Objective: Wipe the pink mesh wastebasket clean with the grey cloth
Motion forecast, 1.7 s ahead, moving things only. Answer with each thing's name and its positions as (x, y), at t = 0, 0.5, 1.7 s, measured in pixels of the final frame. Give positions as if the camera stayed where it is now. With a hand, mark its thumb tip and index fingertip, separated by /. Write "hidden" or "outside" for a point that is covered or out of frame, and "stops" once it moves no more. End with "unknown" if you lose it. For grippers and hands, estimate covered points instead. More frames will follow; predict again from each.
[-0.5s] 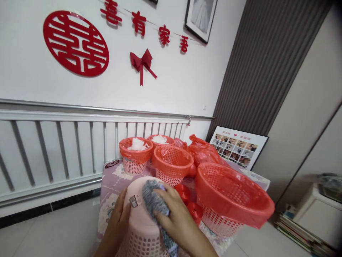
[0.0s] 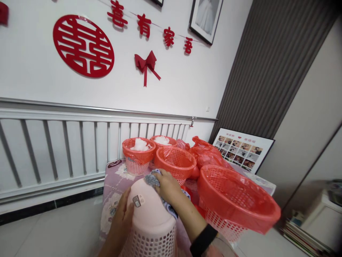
grey cloth: (155, 182) (139, 193) (134, 186)
right hand: (156, 185)/(153, 175) (137, 195)/(135, 188) (136, 190)/(131, 183)

